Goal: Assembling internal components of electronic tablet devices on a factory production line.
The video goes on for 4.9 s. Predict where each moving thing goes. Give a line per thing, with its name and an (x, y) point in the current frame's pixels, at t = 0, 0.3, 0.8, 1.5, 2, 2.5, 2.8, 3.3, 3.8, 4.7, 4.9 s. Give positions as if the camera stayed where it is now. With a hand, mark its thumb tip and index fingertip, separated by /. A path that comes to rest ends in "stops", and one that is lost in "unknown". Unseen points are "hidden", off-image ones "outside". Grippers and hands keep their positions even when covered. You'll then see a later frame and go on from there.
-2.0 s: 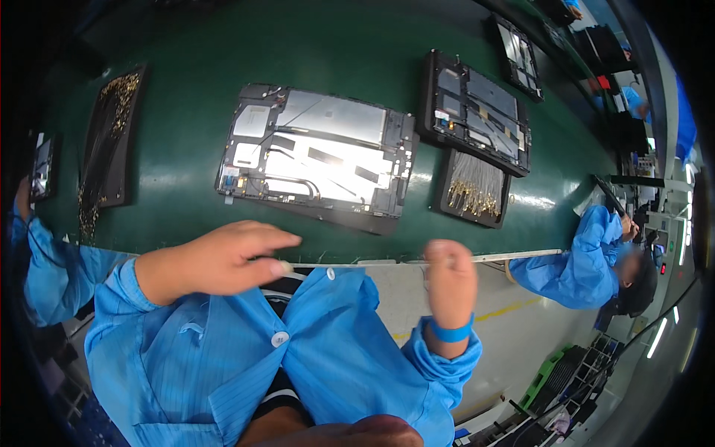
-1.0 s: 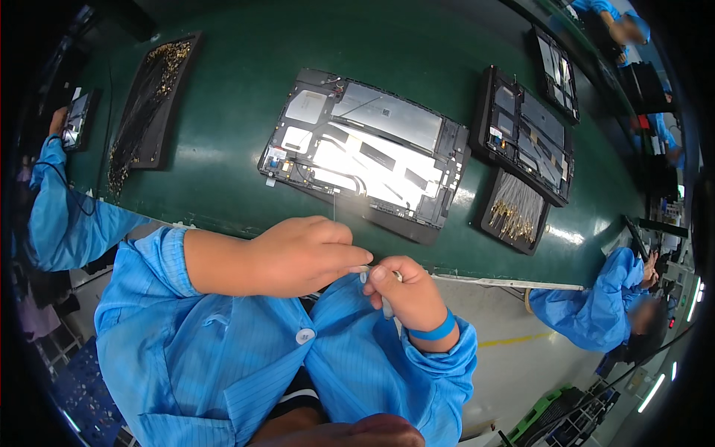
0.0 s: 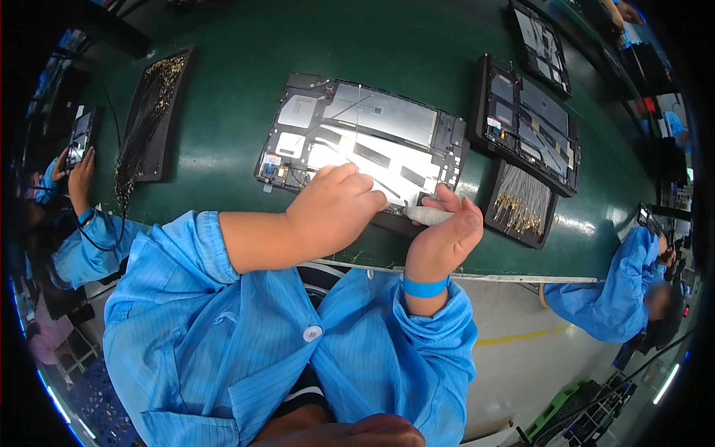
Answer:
open tablet chassis: (363, 146) (363, 146) (363, 146) (360, 150) (330, 115) outside outside outside outside hidden hidden
open tablet chassis: (541, 47) (541, 47) (541, 47) (541, 47) (541, 47) (541, 47) (541, 47) (541, 47) (517, 9) (337, 148) (337, 148)
white tape-wrapped pressing tool: (430, 216) (430, 215) (414, 218) (439, 266) (425, 210) (417, 187) (413, 174) (393, 182) hidden hidden hidden
thin gray antenna cable: (353, 107) (353, 107) (359, 136) hidden hidden hidden hidden hidden hidden hidden hidden
left hand: (365, 210)/(377, 204) (367, 211)/(377, 204) (366, 214)/(379, 206) (265, 121)/(276, 132) (253, 101)/(273, 106) (154, 21)/(151, 37) outside/(207, 16) (456, 11)/(419, 26) outside (210, 62)/(205, 57) (162, 96)/(156, 97)
right hand: (470, 219)/(461, 195) (468, 218)/(460, 195) (440, 213)/(436, 198) (454, 217)/(439, 219) (444, 138)/(418, 140) (405, 169)/(409, 164) (395, 158)/(405, 149) (385, 175)/(384, 153) (380, 175)/(374, 153) (327, 243)/(324, 227) (329, 237)/(327, 224)

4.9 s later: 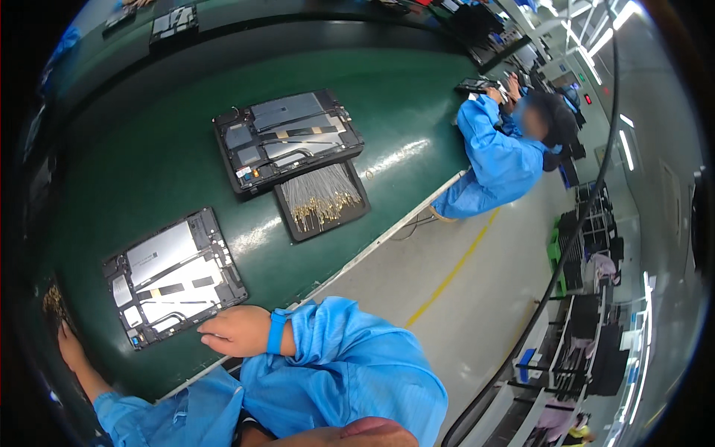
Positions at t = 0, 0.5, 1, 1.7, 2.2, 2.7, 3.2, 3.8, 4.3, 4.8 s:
white tape-wrapped pressing tool: hidden (215, 326) (208, 324) (205, 362) (217, 362) (203, 345) (174, 319) (168, 322) (170, 299) (194, 281)
thin black antenna cable: hidden hidden hidden (154, 367) (124, 370) (125, 376) (126, 375) (126, 374) (138, 348) (128, 353)
left hand: (62, 320)/(60, 323) (51, 328)/(49, 328) (47, 323)/(41, 316) (162, 374)/(159, 359) (178, 364)/(172, 352) (170, 344)/(162, 337) (170, 340)/(161, 331) (170, 340)/(162, 332) (165, 346)/(158, 336) (126, 343)/(134, 343)
right hand: (209, 341)/(205, 332) (202, 333)/(201, 323) (191, 330)/(192, 319) (190, 358)/(191, 356) (193, 348)/(194, 351) (176, 317)/(178, 321) (169, 301)/(168, 281) (162, 308)/(162, 305) (155, 269)/(159, 266) (183, 244)/(184, 244)

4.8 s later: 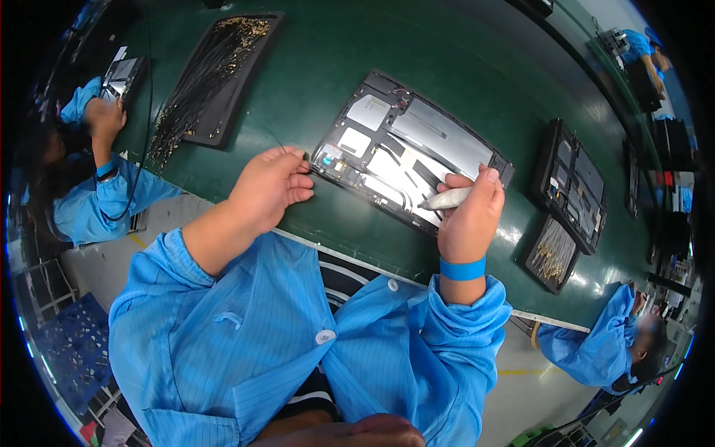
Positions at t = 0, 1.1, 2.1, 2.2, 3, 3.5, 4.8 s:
white tape-wrapped pressing tool: (448, 199) hidden hidden hidden (462, 266) (459, 243) (484, 300)
thin black antenna cable: (302, 160) (361, 180) (369, 159) (369, 159) (369, 159) (369, 159) hidden
thin gray antenna cable: hidden hidden (548, 287) (496, 281) (418, 226) (421, 230) hidden
left hand: (299, 148)/(306, 157) (330, 193)/(341, 203) (345, 245)/(358, 223) (385, 286)/(419, 254) (398, 234)/(415, 225) (395, 235)/(412, 224) (427, 55)/(415, 26)
right hand: (489, 173)/(473, 166) (387, 149)/(383, 150) (545, 295)/(539, 296) (497, 296)/(495, 290) (495, 241)/(489, 227) (482, 247)/(489, 228) (509, 293)/(511, 283)

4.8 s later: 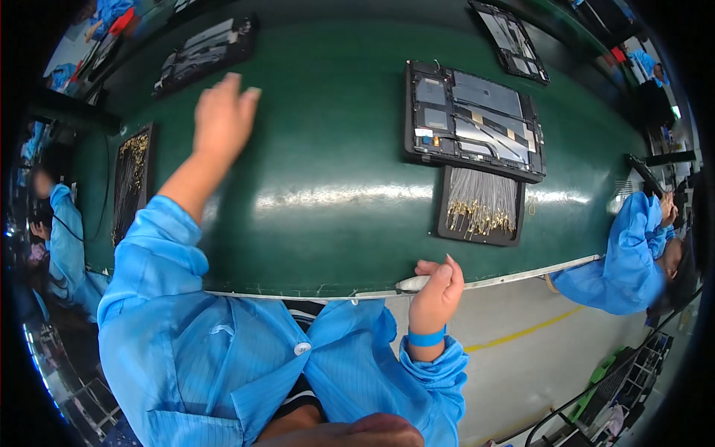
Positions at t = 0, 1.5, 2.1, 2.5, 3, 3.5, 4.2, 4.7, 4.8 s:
white tape-wrapped pressing tool: (417, 284) (276, 286) (263, 250) (252, 248) (269, 235) (247, 213) (250, 200) (256, 194) (259, 194)
thin black antenna cable: hidden (132, 173) (195, 206) (153, 218) (160, 228) (165, 227) (206, 225) (185, 218) (178, 216)
left hand: (254, 93)/(235, 75) (135, 171)/(138, 171) (208, 210)/(201, 185) (223, 229)/(219, 202) (227, 231)/(229, 217) (235, 230)/(235, 218) (225, 234)/(223, 227) (179, 201)/(189, 203) (189, 216)/(199, 217)
right hand: (440, 267)/(444, 254) (266, 265)/(269, 254) (246, 210)/(254, 203) (226, 211)/(238, 204) (257, 195)/(274, 187) (259, 202)/(265, 182) (253, 166)/(255, 176) (258, 159)/(267, 154) (261, 158)/(271, 154)

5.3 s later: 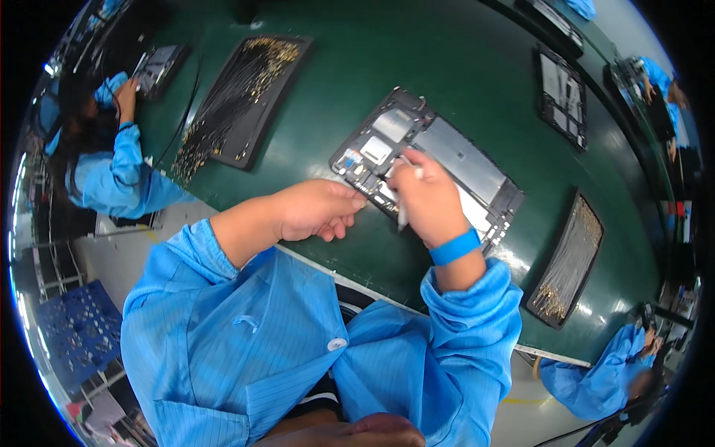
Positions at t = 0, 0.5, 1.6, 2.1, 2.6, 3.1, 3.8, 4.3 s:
white tape-wrapped pressing tool: (403, 207) hidden (427, 326) (466, 262) (468, 253) (468, 253) (454, 246) (483, 267)
thin black antenna cable: (374, 192) (373, 173) (396, 158) (396, 158) (396, 158) (396, 158) (396, 158) hidden
thin gray antenna cable: hidden hidden (403, 236) (414, 180) (414, 166) (416, 167) (419, 171) hidden
left hand: (359, 203)/(365, 210) (345, 173)/(352, 194) (404, 294)/(420, 283) (421, 235)/(426, 229) (419, 235)/(427, 231) (414, 237)/(428, 231) (410, 235)/(422, 230) (340, 135)/(330, 123)
right hand: (401, 162)/(402, 158) (528, 203)/(517, 199) (420, 294)/(411, 299) (503, 255)/(504, 241) (495, 258)/(502, 240) (491, 253)/(501, 239) (443, 224)/(451, 219) (521, 246)/(518, 239)

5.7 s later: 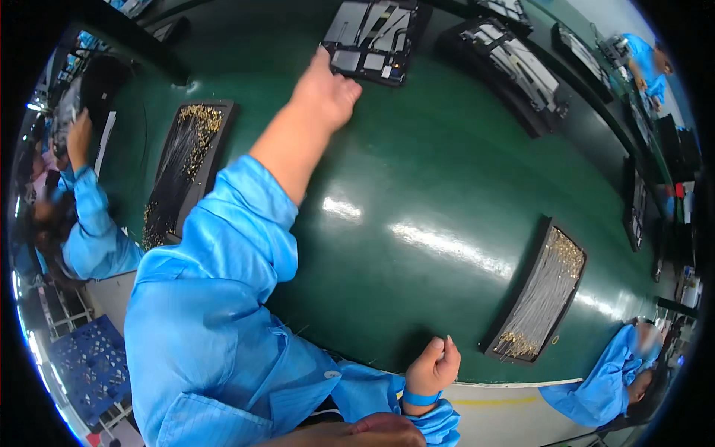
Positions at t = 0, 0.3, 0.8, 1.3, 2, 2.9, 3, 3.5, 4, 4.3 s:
open tablet chassis: (373, 37) (365, 40) (349, 75) (373, 248) stops
white tape-wrapped pressing tool: hidden hidden hidden (445, 357) (418, 343) (360, 323) (353, 322) (356, 322) (345, 335) (351, 336)
thin black antenna cable: hidden hidden hidden hidden (219, 147) (288, 210) (260, 181) (271, 222) (326, 298) (250, 269)
left hand: (324, 50)/(338, 68) (320, 35)/(336, 48) (267, 75)/(284, 78) (212, 139)/(208, 132) (213, 150)/(210, 145) (264, 210)/(259, 204) (248, 188)/(244, 182) (260, 224)/(256, 218) (306, 295)/(313, 288) (315, 299)/(320, 292)
right hand: (433, 339)/(443, 335) (431, 346)/(446, 339) (435, 335)/(445, 330) (477, 335)/(477, 324) (441, 314)/(442, 303) (369, 287)/(373, 269) (355, 285)/(361, 265) (354, 285)/(361, 265) (340, 298)/(335, 297) (347, 298)/(342, 298)

